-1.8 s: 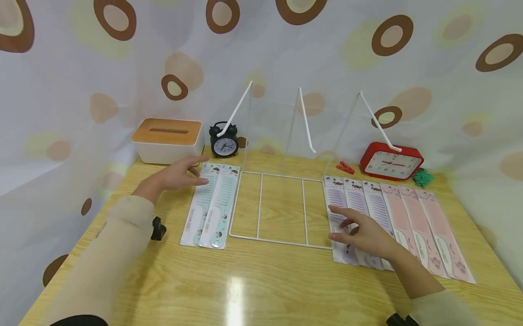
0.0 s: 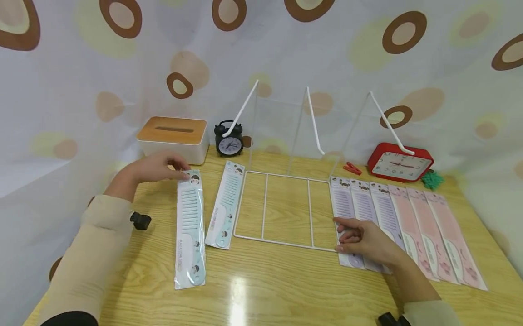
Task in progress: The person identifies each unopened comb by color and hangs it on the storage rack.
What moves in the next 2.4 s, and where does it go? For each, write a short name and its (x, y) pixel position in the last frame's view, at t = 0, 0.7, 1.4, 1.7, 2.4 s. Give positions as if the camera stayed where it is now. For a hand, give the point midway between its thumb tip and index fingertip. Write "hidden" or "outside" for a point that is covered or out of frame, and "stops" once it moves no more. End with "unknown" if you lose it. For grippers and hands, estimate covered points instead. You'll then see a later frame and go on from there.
light blue packaged comb: (190, 226) (217, 203) (229, 186) (248, 146) (255, 124)
left hand: (200, 176) (221, 142) (236, 128) (251, 104) (257, 95)

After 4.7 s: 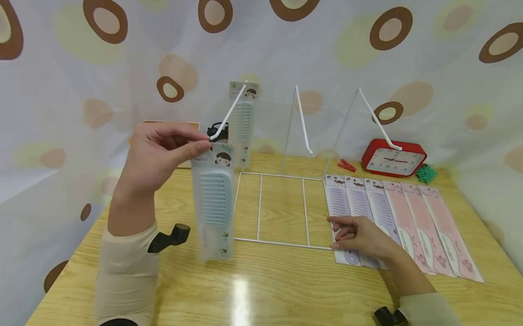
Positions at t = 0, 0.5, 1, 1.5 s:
light blue packaged comb: (214, 202) (218, 189) (231, 160) (241, 151)
left hand: (216, 148) (216, 131) (231, 118) (244, 100)

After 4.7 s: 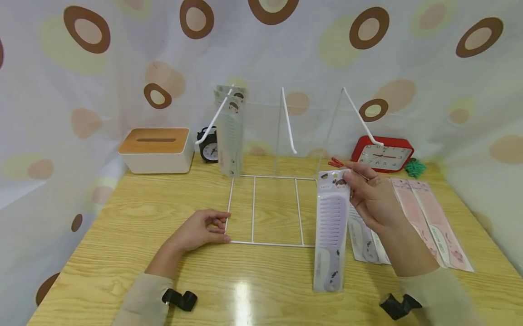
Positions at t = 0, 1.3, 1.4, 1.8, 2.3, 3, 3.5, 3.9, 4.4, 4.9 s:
purple packaged comb: (331, 230) (277, 169) (273, 156) (264, 136) (270, 132) stops
purple packaged comb: (360, 228) (360, 228) (360, 228) (360, 228) (360, 228) (360, 228) (351, 219) (350, 222) (351, 223) (307, 213)
right hand: (349, 168) (304, 119) (302, 112) (298, 97) (308, 118) (337, 169) (341, 183) (344, 175) (356, 164) (328, 167)

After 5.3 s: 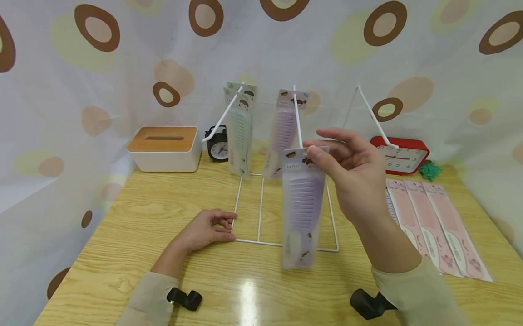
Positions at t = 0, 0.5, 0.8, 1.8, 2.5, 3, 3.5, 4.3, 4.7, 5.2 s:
purple packaged comb: (302, 207) (292, 180) (291, 162) (286, 150) stops
purple packaged comb: (392, 213) (392, 213) (392, 213) (392, 213) (392, 227) (387, 228) (378, 232) (328, 214) (301, 206) (294, 203)
right hand: (316, 143) (310, 123) (309, 116) (337, 165) (370, 182) (364, 186) (362, 174) (349, 166) (319, 149) (312, 143)

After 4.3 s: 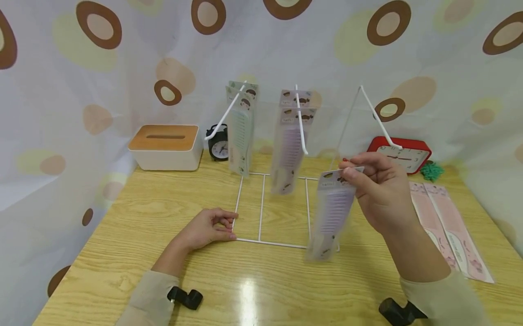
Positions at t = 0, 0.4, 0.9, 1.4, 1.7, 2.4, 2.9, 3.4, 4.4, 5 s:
purple packaged comb: (333, 215) (305, 206) (297, 203) (291, 175) (293, 176) (290, 172) stops
pink packaged comb: (417, 219) (417, 219) (417, 219) (417, 219) (417, 219) (417, 219) (417, 219) (405, 228) (386, 232) (402, 215)
right hand: (351, 167) (322, 149) (314, 142) (314, 130) (316, 132) (340, 150) (372, 176) (380, 186) (392, 171) (428, 157)

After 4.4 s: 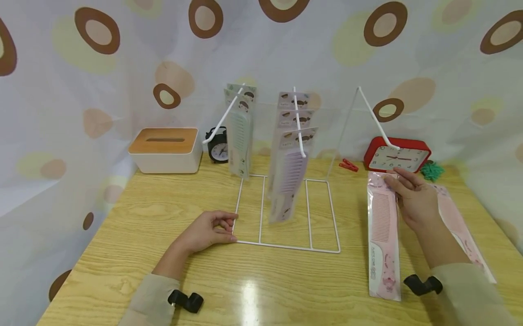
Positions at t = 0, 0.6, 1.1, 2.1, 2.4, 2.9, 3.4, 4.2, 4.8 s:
pink packaged comb: (383, 235) (394, 220) (382, 204) (368, 191) (350, 153) (347, 140) stops
right hand: (392, 172) (425, 158) (422, 135) (397, 130) (381, 109) (374, 101) (393, 123) (408, 189) (401, 191)

